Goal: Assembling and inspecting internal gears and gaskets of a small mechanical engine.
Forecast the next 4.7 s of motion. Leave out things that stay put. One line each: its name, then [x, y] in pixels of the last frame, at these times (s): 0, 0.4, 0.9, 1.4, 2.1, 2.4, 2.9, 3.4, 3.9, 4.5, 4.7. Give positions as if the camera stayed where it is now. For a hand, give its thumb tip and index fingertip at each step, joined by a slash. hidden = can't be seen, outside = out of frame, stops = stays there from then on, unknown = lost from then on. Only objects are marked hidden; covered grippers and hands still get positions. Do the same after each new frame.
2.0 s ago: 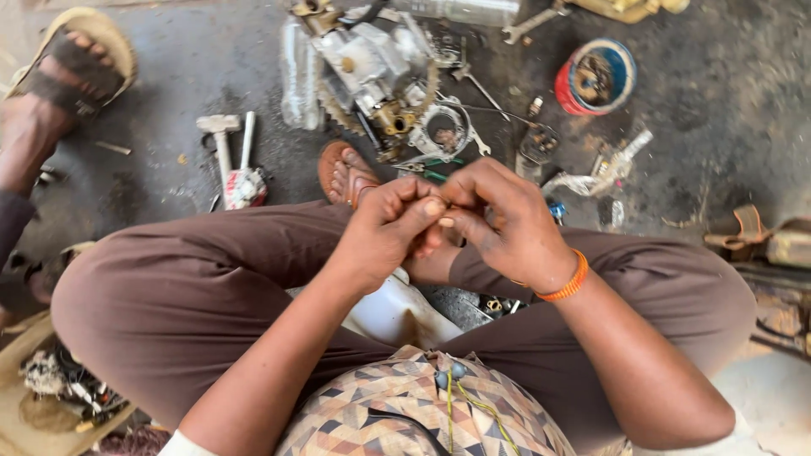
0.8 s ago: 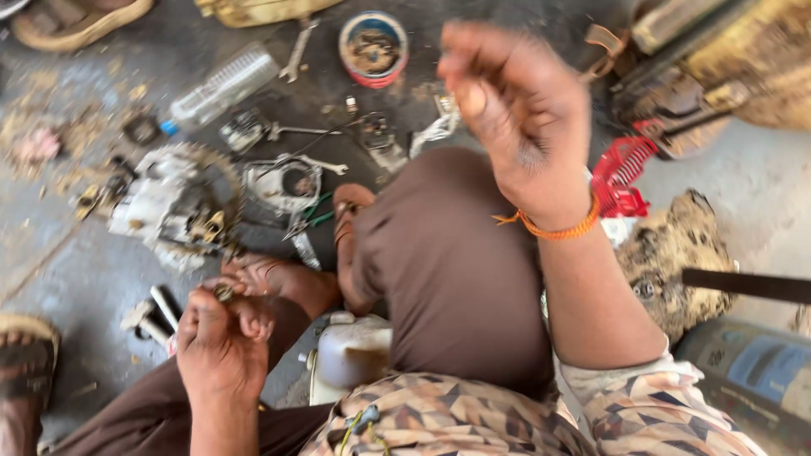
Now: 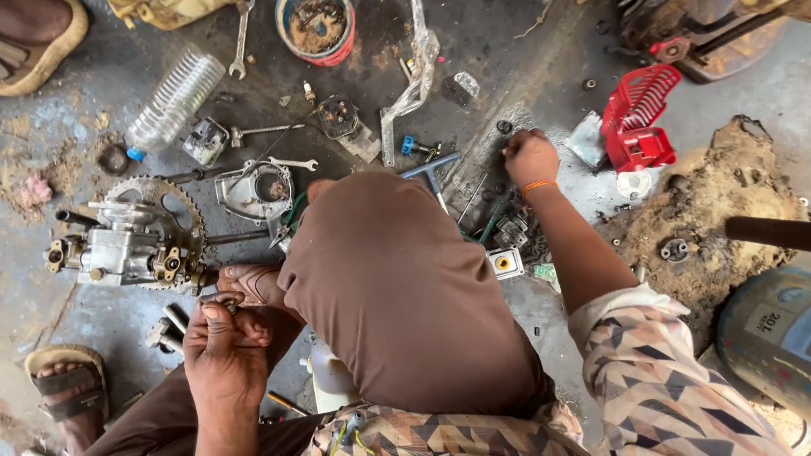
small brass fitting: [228, 304] [238, 300] [201, 340] [153, 394] [147, 389] [164, 371] [164, 378] [171, 362] [170, 357] [169, 346] [171, 349]
black rubber seal ring: [507, 152] [518, 132] [394, 220] [150, 395] [169, 366] [176, 355] [176, 362] [178, 354] [179, 346] stops
left hand: [207, 308]/[232, 300] [221, 300]/[234, 296] [178, 350]/[202, 343] [127, 399]/[156, 384] [129, 382]/[174, 372] [164, 372]/[193, 368] [154, 390]/[148, 375] [162, 376]/[165, 376] [162, 375]/[161, 367] [163, 358]/[166, 341] [166, 366]/[156, 351]
right hand: [505, 151]/[510, 147] [507, 135]/[507, 121] [435, 134]/[435, 128] [153, 416]/[126, 415] [150, 391]/[123, 394] [168, 383]/[151, 368] [168, 369]/[159, 349] [182, 349]/[179, 340] [184, 342]/[172, 336] [189, 348]/[161, 333] [195, 350]/[165, 334]

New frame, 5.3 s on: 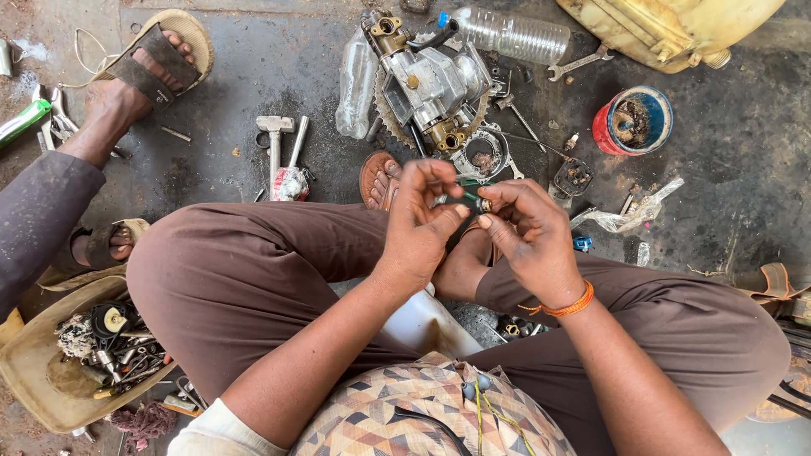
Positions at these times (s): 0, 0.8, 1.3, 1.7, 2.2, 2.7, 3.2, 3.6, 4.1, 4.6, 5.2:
small brass fitting: [484, 205] [478, 209] [476, 210] [475, 209] [481, 204] [477, 209] [473, 211] [496, 187] [448, 168] stops
black rubber seal ring: [482, 204] [480, 206] [478, 209] [477, 207] [484, 201] [479, 207] [476, 208] [497, 185] hidden hidden hidden
left hand: [468, 212]/[454, 173] [468, 211]/[456, 163] [464, 212]/[457, 166] [461, 211]/[453, 166] [469, 219]/[465, 167] [469, 216]/[462, 165] [467, 214]/[460, 165] [426, 185]/[422, 148] [438, 180]/[427, 147] [432, 168]/[425, 152] [444, 167]/[432, 163]
right hand: [482, 221]/[481, 195] [482, 221]/[477, 197] [479, 224]/[474, 198] [479, 222]/[473, 196] [493, 214]/[486, 193] [479, 223]/[475, 199] [475, 223]/[468, 200] [500, 196]/[495, 178] [464, 166]/[469, 157] [452, 163]/[462, 151] [452, 162]/[455, 151]

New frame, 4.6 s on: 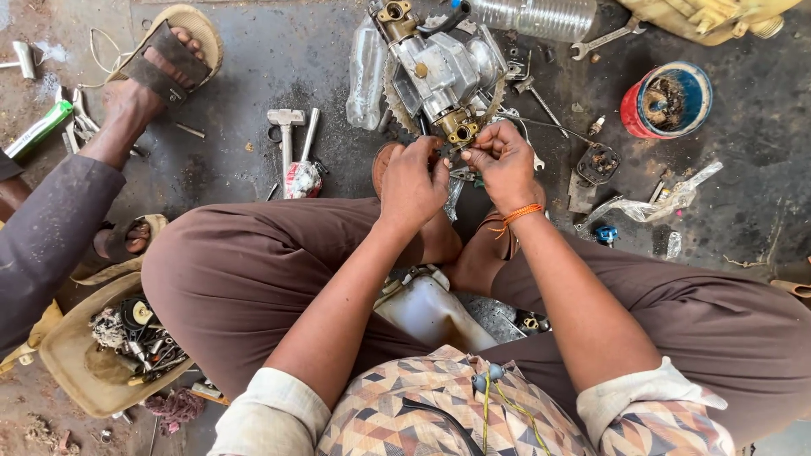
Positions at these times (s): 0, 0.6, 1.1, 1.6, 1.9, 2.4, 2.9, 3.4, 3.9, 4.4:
small brass fitting: [455, 157] [458, 157] [462, 153] [463, 153] [463, 154] [456, 160] [450, 166] [471, 155] [481, 149] [489, 139]
left hand: [444, 161]/[437, 143] [457, 159]/[444, 156] [458, 156]/[444, 158] [458, 155]/[445, 158] [457, 155]/[444, 157] [447, 148]/[441, 146] [448, 120]/[434, 135] [444, 115]/[433, 128] [468, 155]/[479, 122] [468, 150]/[498, 124]
right hand: [467, 152]/[478, 140] [467, 151]/[470, 140] [465, 148]/[478, 142] [466, 150]/[476, 140] [468, 149]/[464, 148] [468, 154]/[466, 147] [438, 177]/[453, 162] [459, 164]/[470, 154] [467, 162]/[475, 141] [479, 155]/[484, 138]

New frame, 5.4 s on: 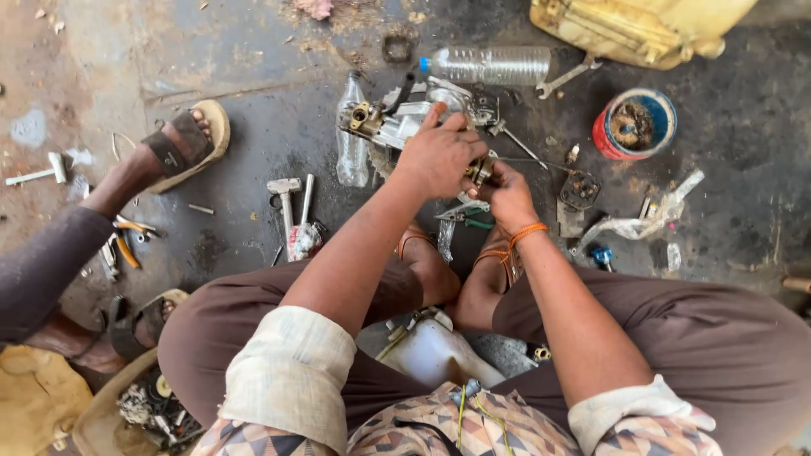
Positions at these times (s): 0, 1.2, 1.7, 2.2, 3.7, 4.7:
silver pump assembly with large gear: [416, 127] [432, 128] [441, 129] [467, 104] [482, 109] [446, 112]
small brass fitting: [482, 171] [495, 169] [489, 170] [490, 165] [497, 163] hidden
left hand: [465, 188]/[475, 153] [487, 192]/[494, 151] [485, 191]/[494, 150] [484, 181]/[495, 144] [490, 179]/[502, 144] [478, 179]/[489, 142]
right hand: [469, 183]/[470, 164] outside [712, 201]/[714, 189] [674, 111]/[672, 108] [640, 183]/[637, 185] [630, 149]/[626, 142]

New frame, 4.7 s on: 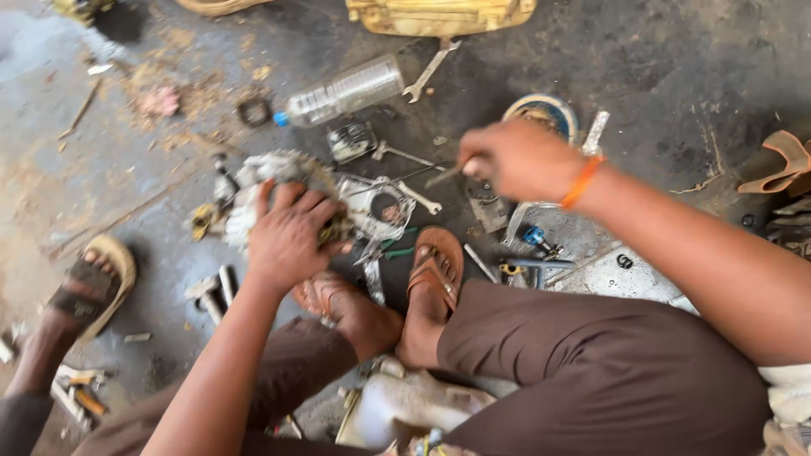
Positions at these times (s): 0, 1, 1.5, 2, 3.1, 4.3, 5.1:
silver pump assembly with large gear: [270, 209] [290, 194] [285, 194] [284, 200] [289, 205] [288, 202] [282, 201]
long metal bolt: [442, 177] [366, 231] [372, 226] [353, 236] hidden hidden hidden
left hand: [345, 249]/[341, 208] [342, 242]/[342, 208] [330, 249]/[338, 199] [316, 249]/[298, 208] [312, 247]/[314, 196] [320, 266]/[305, 179] [319, 262]/[304, 179]
right hand: [473, 168]/[468, 161] [377, 229]/[376, 233] [354, 227]/[366, 225] [360, 227]/[363, 231] [361, 219]/[367, 241] [356, 212]/[366, 236] [352, 214]/[368, 240]

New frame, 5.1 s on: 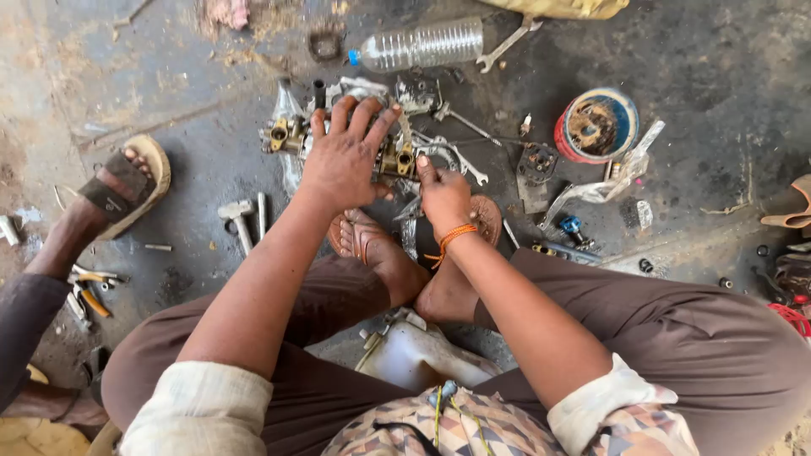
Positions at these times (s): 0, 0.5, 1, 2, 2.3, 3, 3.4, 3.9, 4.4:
long metal bolt: hidden hidden hidden hidden [604, 90] [421, 290] [410, 282] [472, 177] [431, 169]
left hand: [384, 196]/[394, 106] [387, 196]/[403, 109] [421, 190]/[426, 107] [426, 184]/[433, 175] [468, 190]/[466, 174] [414, 300]/[404, 286] [379, 314]/[374, 298] [430, 310]/[419, 260] [386, 211]/[387, 147]
right hand: [419, 159]/[423, 191] [499, 115]/[504, 128] [597, 97]/[609, 94] [580, 114]/[583, 111] [613, 81]/[612, 73] [420, 276]/[426, 280] [442, 255]/[443, 267] [493, 174]/[489, 167] [450, 170]/[446, 164]

